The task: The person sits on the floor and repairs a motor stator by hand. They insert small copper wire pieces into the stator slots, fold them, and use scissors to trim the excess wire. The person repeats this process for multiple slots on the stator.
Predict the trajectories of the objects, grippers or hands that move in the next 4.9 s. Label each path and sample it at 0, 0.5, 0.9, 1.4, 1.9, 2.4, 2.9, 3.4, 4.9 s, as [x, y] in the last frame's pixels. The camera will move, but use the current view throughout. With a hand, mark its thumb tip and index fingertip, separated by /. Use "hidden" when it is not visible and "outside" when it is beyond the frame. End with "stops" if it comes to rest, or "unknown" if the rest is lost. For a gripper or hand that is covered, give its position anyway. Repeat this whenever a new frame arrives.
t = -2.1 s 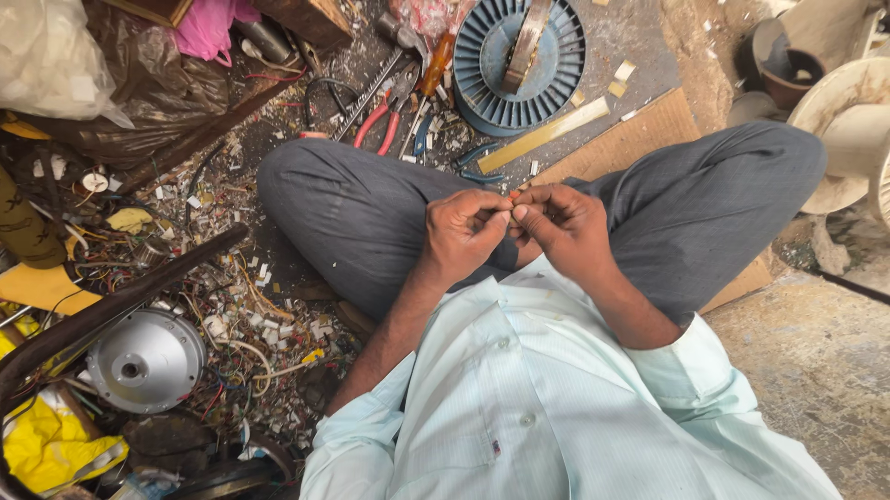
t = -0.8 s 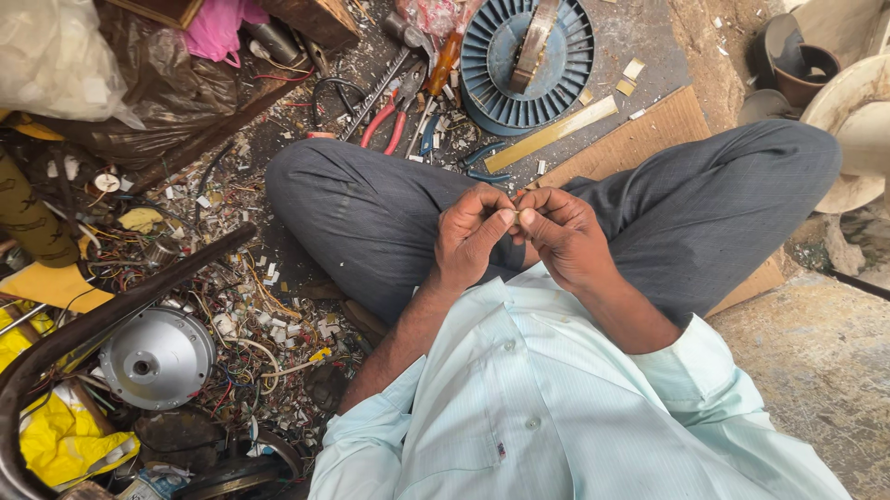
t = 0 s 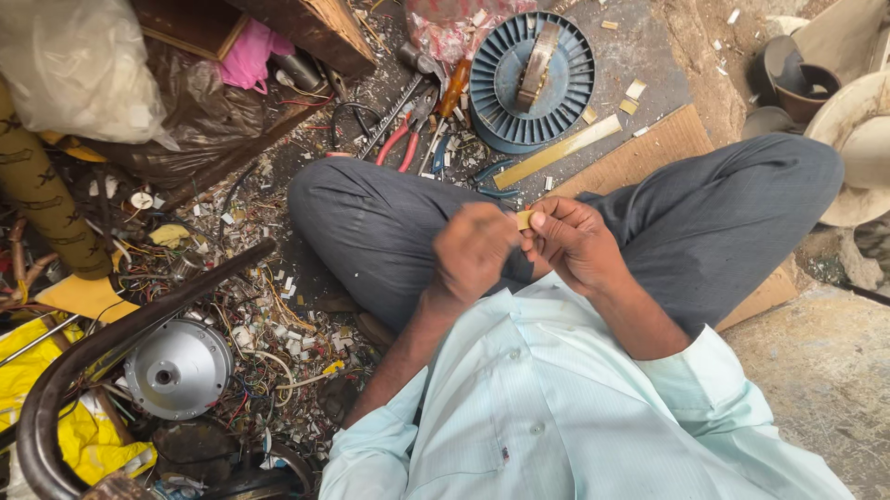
slotted metal motor stator ring: [537, 64] [537, 64] [537, 64] [537, 64] [537, 64] [537, 64] [567, 145] [555, 185] [551, 182]
small yellowish insulation piece: [524, 219] [517, 219] [527, 223] [526, 226] [529, 227] [507, 205] [500, 197] [512, 178] [518, 180]
left hand: [515, 235]/[511, 226] [510, 223]/[506, 214] [518, 228]/[517, 223] [519, 229]/[515, 223] [525, 233]/[525, 217] [502, 212]/[498, 199] [493, 204]/[489, 195] [509, 196]/[510, 186] [514, 195]/[515, 182]
right hand: [539, 217]/[531, 216] [530, 222]/[527, 216] [534, 224]/[535, 220] [535, 240]/[539, 227] [537, 232]/[533, 224] [541, 177]/[577, 109] [557, 206]/[574, 99] [552, 243]/[557, 138] [549, 239]/[554, 136]

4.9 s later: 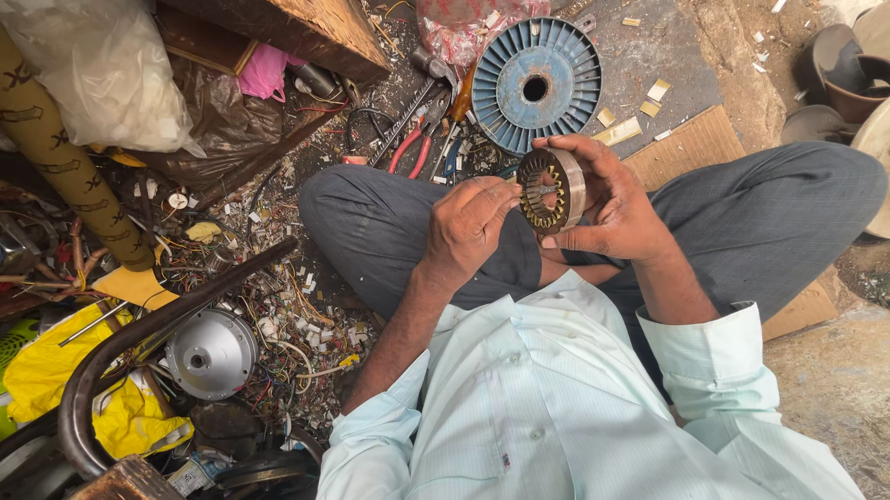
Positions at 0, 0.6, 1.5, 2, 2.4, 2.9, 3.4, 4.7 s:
slotted metal motor stator ring: [551, 190] [547, 192] [520, 176] [538, 182] [550, 186] [553, 188] [554, 193] [547, 199]
left hand: [515, 200]/[515, 189] [514, 196]/[510, 190] [521, 224]/[514, 187] [527, 223]/[526, 199] [537, 219]/[513, 181] [537, 224]/[520, 184] [519, 220]/[504, 177] [512, 195]/[500, 170]
right hand: [547, 247]/[551, 144] [546, 249]/[554, 143] [544, 183]/[535, 146] [539, 184]/[537, 150] [546, 175]/[532, 149] [543, 176]/[529, 152] [543, 179]/[532, 158] [535, 187]/[528, 167]

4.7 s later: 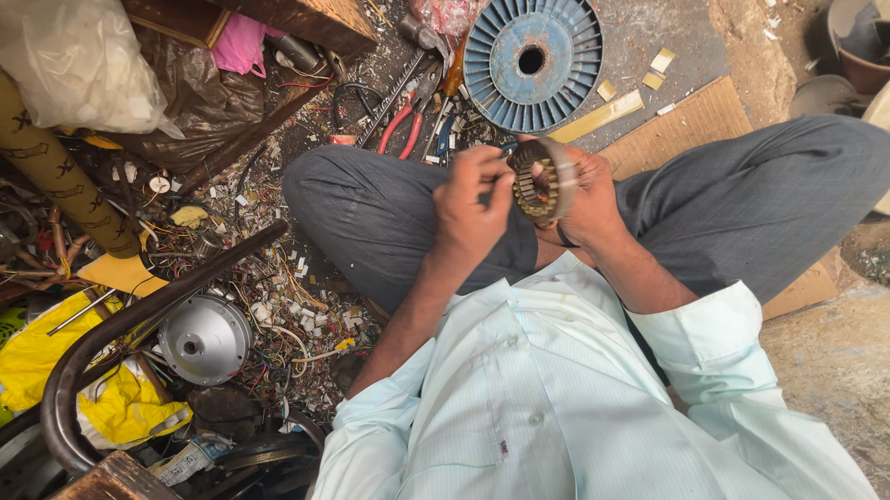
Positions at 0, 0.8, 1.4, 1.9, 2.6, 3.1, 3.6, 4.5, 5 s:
slotted metal motor stator ring: [542, 179] [624, 134] [606, 145] [581, 154] [574, 169] [570, 160] [568, 209] [577, 176] [571, 184]
orange-handled scissors: [544, 203] [544, 203] [447, 166] [480, 164] [483, 158] [450, 183] [530, 156] [483, 186] [491, 182]
left hand: [506, 175]/[493, 149] [494, 191]/[499, 173] [473, 169]/[463, 153] [509, 159]/[502, 144] [515, 160]/[514, 149] [481, 160]/[470, 145] [556, 173]/[559, 164] [516, 184]/[509, 172] [527, 179]/[519, 170]
right hand: [530, 166]/[522, 144] [611, 122]/[612, 88] [597, 126]/[596, 91] [571, 140]/[565, 108] [567, 152]/[567, 117] [564, 144]/[570, 120] [573, 179]/[557, 165] [558, 168]/[559, 136] [563, 173]/[564, 143]

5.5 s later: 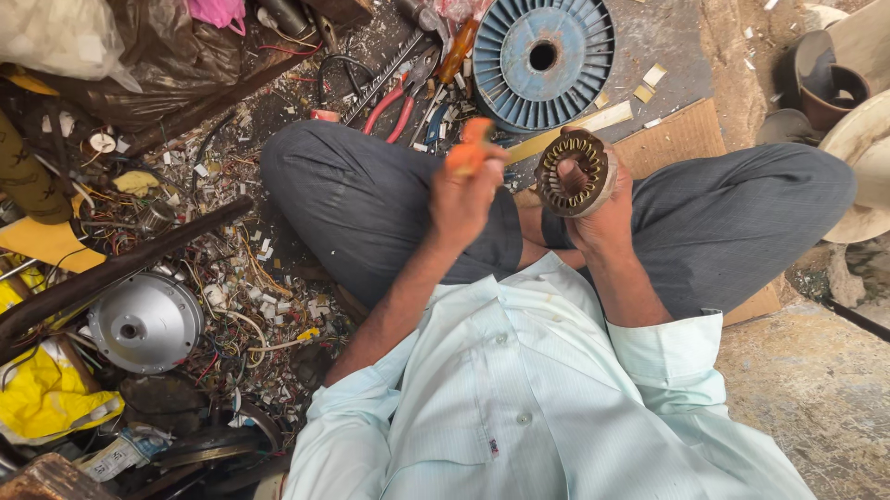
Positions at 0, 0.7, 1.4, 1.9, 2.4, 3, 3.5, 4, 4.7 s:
slotted metal motor stator ring: [576, 174] [567, 178] [551, 68] [551, 52] stops
orange-handled scissors: [473, 153] [505, 144] [492, 69] [512, 170] [530, 173] [523, 162] stops
small yellowish insulation piece: [654, 75] [654, 75] [654, 75] [654, 75] [611, 135] [556, 213] [545, 201] [538, 210] [538, 207]
left hand: [495, 166]/[501, 158] [530, 162]/[527, 159] [523, 96]/[514, 60] [507, 182]/[501, 173] [521, 180]/[520, 165] [539, 204]/[543, 178] [539, 199]/[538, 184] [534, 209]/[532, 205] [533, 207]/[530, 201]
right hand: [561, 165]/[567, 136] [553, 172]/[555, 142] [576, 66]/[596, 32] [671, 47]/[683, 35] [659, 77]/[667, 67] [563, 201]/[559, 190] [558, 201]/[557, 191] [549, 212]/[546, 205] [548, 204]/[543, 197]

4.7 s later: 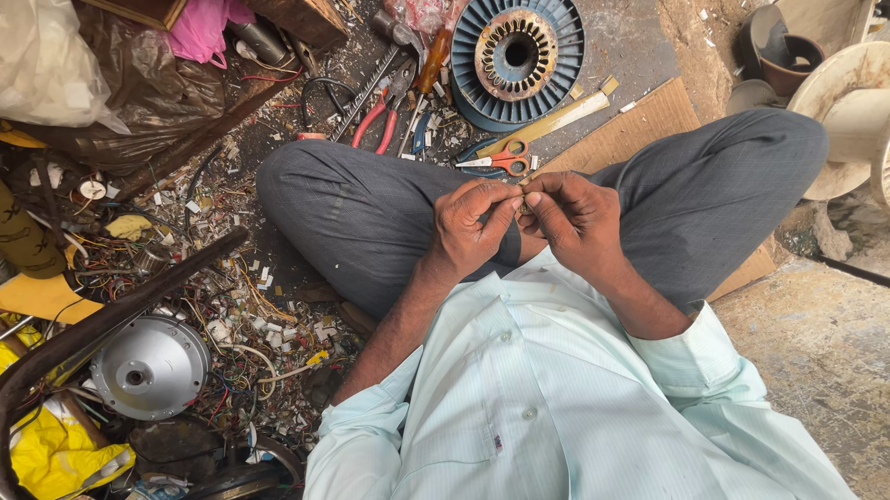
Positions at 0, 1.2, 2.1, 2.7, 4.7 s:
small yellowish insulation piece: [523, 199] [519, 196] [519, 196] [515, 206] [720, 448]
left hand: [518, 200]/[515, 194] [515, 201]/[516, 200] [513, 202]/[511, 185] [510, 206]/[508, 202] [611, 410]/[597, 410]
right hand: [532, 195]/[526, 190] [534, 204]/[525, 197] [532, 199]/[527, 188] [523, 208]/[522, 204] outside

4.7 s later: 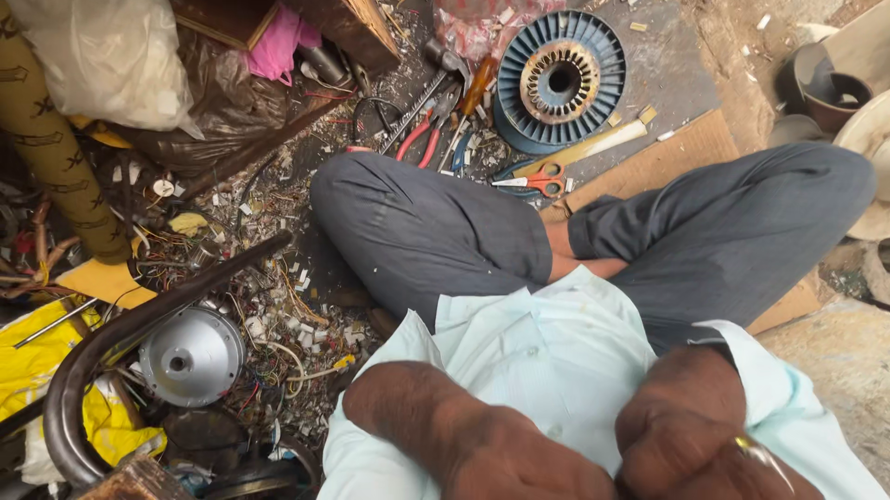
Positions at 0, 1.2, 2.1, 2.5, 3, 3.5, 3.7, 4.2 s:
slotted metal motor stator ring: [559, 81] [559, 81] [559, 81] [559, 81] [559, 81] [558, 75] [573, 92] [578, 165]
small yellowish insulation piece: [751, 447] [599, 320] [549, 225] [559, 221] [560, 221] [508, 189] [502, 183] [543, 179]
left hand: [641, 412]/[627, 412] [577, 297]/[577, 293] [542, 222]/[540, 214] [550, 230]/[547, 225] [553, 229]/[555, 208] [500, 194]/[497, 183] [499, 189]/[495, 177] [538, 189]/[537, 177]
right hand: outside [613, 324]/[622, 320] [566, 227]/[561, 221] [566, 228]/[566, 218] [567, 233]/[566, 221] [526, 114]/[582, 32] [563, 132]/[582, 61] [614, 188]/[564, 127]

